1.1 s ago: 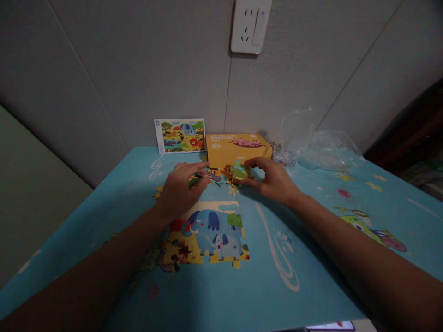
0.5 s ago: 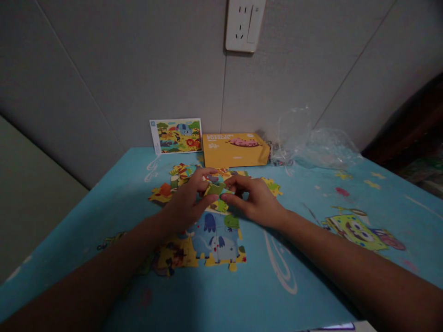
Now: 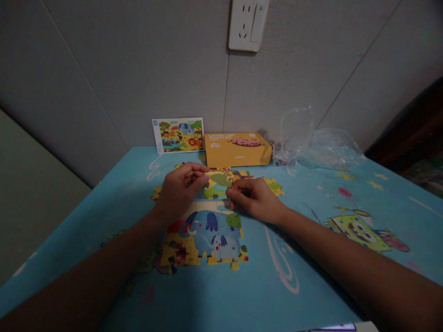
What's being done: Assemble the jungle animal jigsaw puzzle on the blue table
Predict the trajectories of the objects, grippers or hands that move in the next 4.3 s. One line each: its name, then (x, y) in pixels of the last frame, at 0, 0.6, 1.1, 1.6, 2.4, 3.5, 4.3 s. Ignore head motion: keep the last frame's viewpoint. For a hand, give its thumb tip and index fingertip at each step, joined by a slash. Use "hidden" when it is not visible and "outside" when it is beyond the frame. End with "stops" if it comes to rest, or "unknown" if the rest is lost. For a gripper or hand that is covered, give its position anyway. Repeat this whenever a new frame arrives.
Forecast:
green, blue and yellow puzzle piece: (217, 186) (220, 187) (229, 186) (201, 178) (205, 183) stops
green treetop puzzle piece: hidden hidden hidden (239, 176) (242, 179) (223, 187) (227, 194)
left hand: (210, 177)/(208, 173) (218, 190)/(217, 179) (217, 191)/(215, 186) (193, 175)/(191, 173) (213, 186)/(217, 173) (216, 197)/(219, 170) (219, 203)/(225, 177)
right hand: (225, 194)/(232, 208) (225, 193)/(233, 196) (236, 170)/(241, 184) (244, 182)/(242, 178) (232, 185)/(234, 178) (228, 183)/(235, 187) (227, 189)/(232, 191)

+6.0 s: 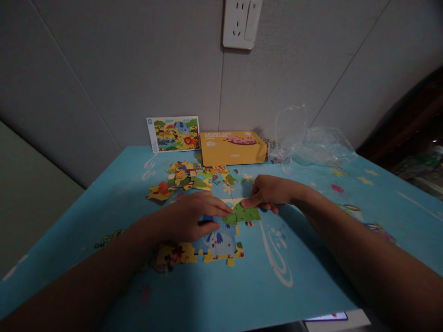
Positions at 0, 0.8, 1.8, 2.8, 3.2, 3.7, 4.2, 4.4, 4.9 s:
yellow puzzle piece with light green bush: (272, 185) (272, 185) hidden (264, 184) (260, 185) (233, 190) (220, 184) (221, 185) (254, 178)
left hand: (219, 226)/(232, 221) (217, 227)/(232, 221) (216, 221)/(225, 218) (217, 216)/(225, 218) (216, 205)/(223, 210) (219, 197)/(221, 175) (215, 187)/(208, 191) (213, 184)/(205, 195) (209, 183)/(212, 193)
right hand: (240, 207)/(265, 209) (245, 217)/(248, 221) (241, 208)/(256, 213) (257, 170)/(262, 169) (250, 184)/(266, 185) (227, 190)/(228, 162) (228, 180)/(232, 164) (226, 180)/(227, 175) (258, 168)/(259, 175)

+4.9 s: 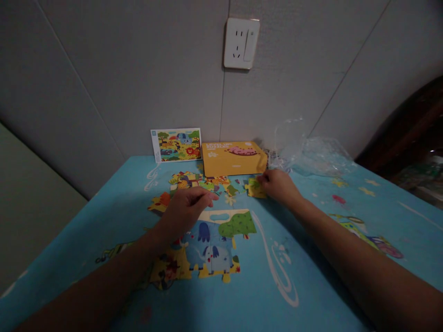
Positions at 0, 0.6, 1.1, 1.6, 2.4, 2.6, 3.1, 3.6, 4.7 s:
blue puzzle piece with green patch: (231, 189) (231, 189) (237, 185) (245, 181) hidden hidden hidden hidden hidden
left hand: (211, 195)/(214, 205) (216, 206)/(219, 213) (218, 208)/(220, 204) (210, 191)/(209, 199) (205, 198)/(204, 185) (206, 198)/(205, 185) (205, 198)/(205, 185) (206, 198)/(206, 185) (215, 204)/(212, 169)
right hand: (260, 178)/(261, 185) (237, 195)/(233, 178) (241, 187)/(240, 173) (249, 176)/(248, 182) (220, 202)/(217, 197) (224, 195)/(221, 195) (221, 198)/(224, 192) (221, 199)/(225, 188) (233, 193)/(229, 186)

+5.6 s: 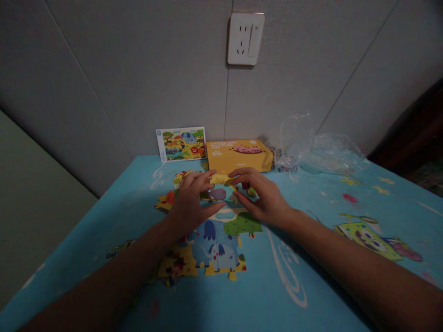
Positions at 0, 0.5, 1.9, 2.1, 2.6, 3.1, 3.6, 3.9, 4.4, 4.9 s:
left hand: (219, 201)/(216, 173) (220, 201)/(216, 173) (210, 195)/(213, 196) (210, 196)/(214, 197) (210, 195)/(214, 196) (210, 195)/(213, 196) (208, 194)/(213, 191) (215, 196)/(218, 179) (220, 215)/(229, 178) (217, 207)/(221, 171)
right hand: (238, 194)/(231, 186) (238, 194)/(227, 192) (232, 192)/(230, 185) (232, 192)/(230, 184) (229, 194)/(228, 187) (231, 193)/(234, 187) (236, 180)/(237, 182) (236, 183)/(229, 181) (227, 195)/(225, 171) (230, 191)/(230, 167)

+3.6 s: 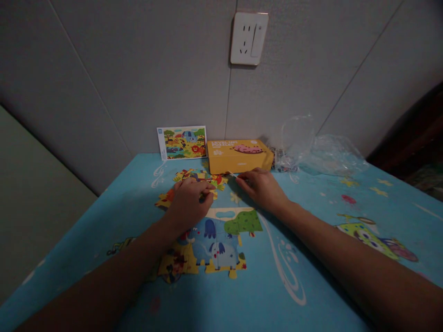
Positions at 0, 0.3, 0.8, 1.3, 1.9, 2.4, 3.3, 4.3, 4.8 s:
yellow and orange animal puzzle piece: (229, 176) (222, 181) (221, 178) (229, 177) (233, 176) (254, 176) hidden (252, 180) hidden
red lion puzzle piece: hidden hidden hidden hidden hidden hidden (216, 184) (217, 178) (231, 182)
left hand: (209, 193)/(214, 190) (215, 195)/(219, 178) (221, 214)/(230, 177) (217, 206)/(222, 170) (216, 206)/(223, 171) (212, 203)/(217, 174) (207, 196)/(212, 183) (214, 193)/(217, 180) (207, 192)/(212, 186)
right hand: (237, 180)/(237, 181) (237, 182)/(230, 180) (228, 194)/(226, 170) (231, 190)/(230, 166) (235, 186)/(236, 166) (262, 173)/(258, 169) (227, 200)/(220, 191) (229, 202)/(213, 187) (238, 180)/(234, 180)

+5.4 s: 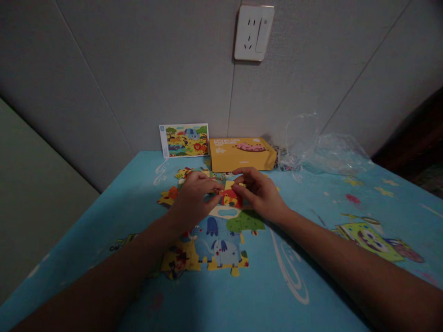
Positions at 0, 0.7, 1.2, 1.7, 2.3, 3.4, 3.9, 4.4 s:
red lion puzzle piece: (230, 196) (230, 191) (229, 191) (230, 191) (237, 179) (253, 179) (250, 177) hidden
left hand: (218, 194)/(223, 191) (219, 191)/(219, 189) (218, 191)/(220, 190) (218, 192)/(219, 191) (214, 189)/(216, 180) (201, 182)/(198, 172) (200, 183)/(195, 181) (202, 179)/(201, 182)
right hand: (234, 187)/(233, 176) (237, 184)/(229, 180) (237, 185)/(229, 179) (236, 185)/(229, 179) (243, 178)/(243, 167) (253, 170)/(262, 165) (244, 179)/(243, 173) (237, 184)/(235, 180)

